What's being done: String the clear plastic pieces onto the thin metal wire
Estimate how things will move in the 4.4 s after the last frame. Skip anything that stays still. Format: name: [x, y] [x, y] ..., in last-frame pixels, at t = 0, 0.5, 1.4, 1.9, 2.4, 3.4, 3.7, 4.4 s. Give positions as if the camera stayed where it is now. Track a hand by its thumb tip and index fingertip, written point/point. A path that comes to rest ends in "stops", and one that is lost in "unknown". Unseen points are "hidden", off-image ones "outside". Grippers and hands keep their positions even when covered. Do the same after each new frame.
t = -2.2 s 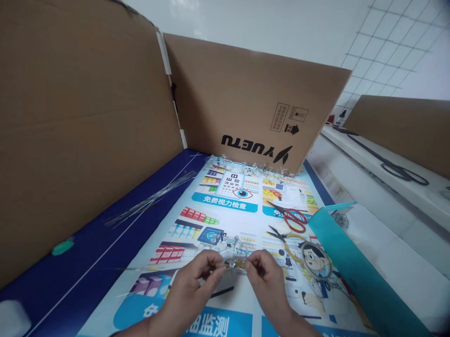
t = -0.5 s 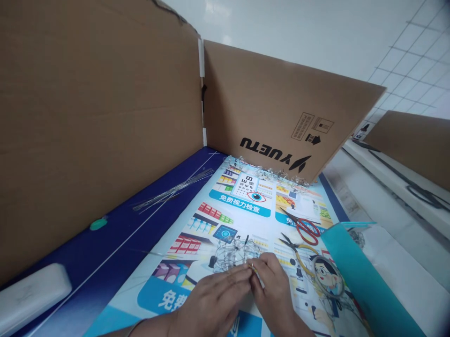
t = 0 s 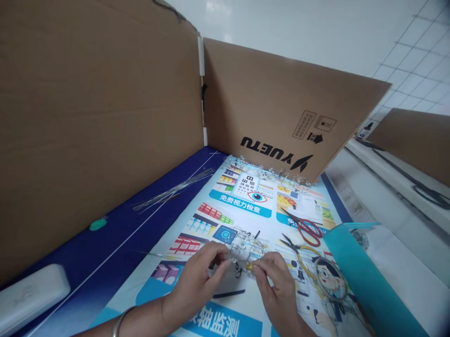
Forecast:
left hand: [226, 260]/[228, 258] [226, 257]/[231, 254] [227, 255]/[231, 253] [230, 264]/[232, 270] [229, 265]/[233, 267] [229, 258]/[231, 261] [229, 254]/[230, 258] [234, 241]/[235, 245]
right hand: [258, 268]/[251, 268] [256, 276]/[248, 270] [256, 274]/[250, 271] [256, 276]/[250, 272] [256, 278]/[249, 273] [265, 265]/[261, 265] [254, 240]/[242, 229] [252, 233]/[245, 230]

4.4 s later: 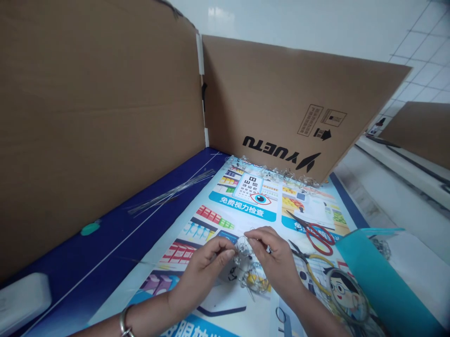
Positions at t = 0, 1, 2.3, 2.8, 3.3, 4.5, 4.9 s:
wire frame with clear plastic beads: [248, 266] [260, 274] [255, 269] [258, 270] [258, 270] [258, 276] [258, 275]
left hand: [232, 249]/[234, 254] [247, 242]/[248, 248] [238, 244]/[238, 251] [239, 244]/[239, 248] [238, 244]/[239, 251] [240, 246]/[240, 253] [240, 247]/[240, 254]
right hand: [253, 240]/[245, 237] [272, 250]/[266, 249] [271, 290]/[265, 282] [277, 260]/[273, 264] [279, 262]/[274, 260] [281, 254]/[278, 259] [282, 254]/[279, 259]

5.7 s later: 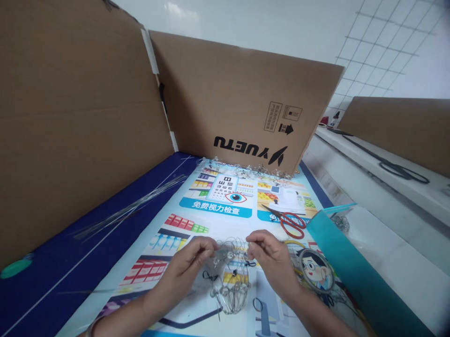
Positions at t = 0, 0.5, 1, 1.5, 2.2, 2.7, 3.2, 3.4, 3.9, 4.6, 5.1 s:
wire frame with clear plastic beads: [231, 275] [231, 274] [230, 278] [229, 279] [228, 281] [229, 282] [225, 287] [225, 288] [226, 285] [227, 279] [226, 280]
left hand: [211, 250]/[211, 257] [211, 250]/[213, 256] [209, 253]/[212, 258] [210, 251]/[214, 256] [210, 249]/[214, 253] [211, 249]/[215, 254] [211, 250]/[215, 256] [212, 250]/[214, 257] [210, 252]/[213, 259] [212, 261]/[217, 265] [212, 261]/[216, 265]
right hand: [252, 245]/[249, 243] [253, 247]/[248, 242] [252, 248]/[248, 244] [248, 249]/[242, 240] [244, 250]/[235, 241] [245, 243]/[237, 239] [228, 251]/[218, 251] [234, 249]/[226, 253] [235, 259]/[235, 263] [235, 255]/[235, 248] [236, 252]/[236, 253]

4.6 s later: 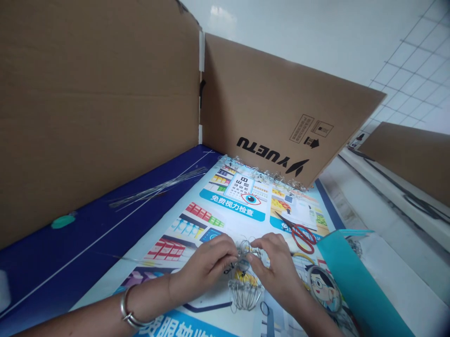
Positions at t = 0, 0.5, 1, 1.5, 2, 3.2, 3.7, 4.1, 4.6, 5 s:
wire frame with clear plastic beads: [245, 277] [245, 278] [246, 280] [245, 284] [246, 291] [242, 285] [238, 288] [243, 296] [236, 299] [236, 301]
left hand: [234, 257]/[237, 262] [233, 257]/[237, 262] [233, 250]/[235, 256] [233, 249]/[240, 251] [231, 250]/[240, 254] [231, 252]/[239, 250] [233, 257]/[238, 253] [235, 268]/[237, 265] [226, 271]/[232, 271] [223, 273]/[235, 271]
right hand: [253, 256]/[253, 250] [254, 253]/[255, 254] [255, 253]/[251, 256] [251, 251]/[245, 248] [244, 251]/[243, 257] [254, 241]/[256, 251] [250, 243]/[253, 253] [246, 248]/[249, 257] [244, 251]/[246, 262] [247, 254]/[249, 261]

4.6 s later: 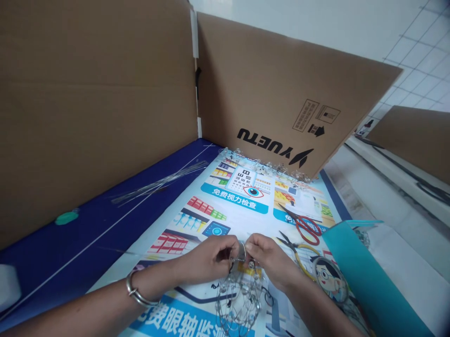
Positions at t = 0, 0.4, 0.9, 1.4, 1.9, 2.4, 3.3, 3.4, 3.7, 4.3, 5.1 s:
right hand: [246, 244]/[249, 254] [249, 247]/[252, 253] [250, 251]/[252, 256] [251, 250]/[252, 255] [250, 250]/[251, 254] [271, 245]/[264, 249] [262, 249]/[260, 258] [262, 250]/[259, 258] [263, 252]/[259, 259] [268, 256]/[261, 261] [267, 274]/[261, 279]

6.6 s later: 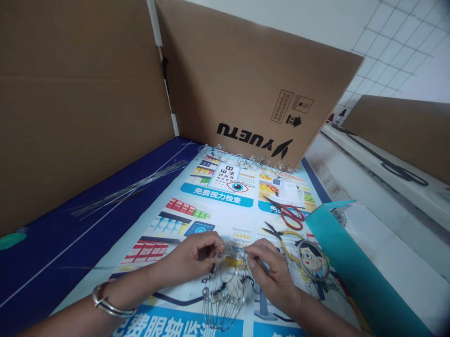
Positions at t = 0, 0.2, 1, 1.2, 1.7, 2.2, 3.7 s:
wire frame with clear plastic beads: [226, 286] [225, 286] [226, 285] [227, 286] [228, 284] [228, 285] [227, 267]
left hand: [218, 260]/[219, 258] [218, 259]/[219, 258] [218, 259]/[220, 257] [218, 260]/[220, 258] [215, 263]/[221, 259] [218, 264]/[222, 261] [215, 247]/[218, 244]
right hand: [253, 263]/[244, 253] [253, 263]/[243, 254] [253, 265]/[241, 259] [253, 272]/[241, 263] [252, 251]/[246, 259] [233, 243]/[234, 247] [283, 239]/[279, 234]

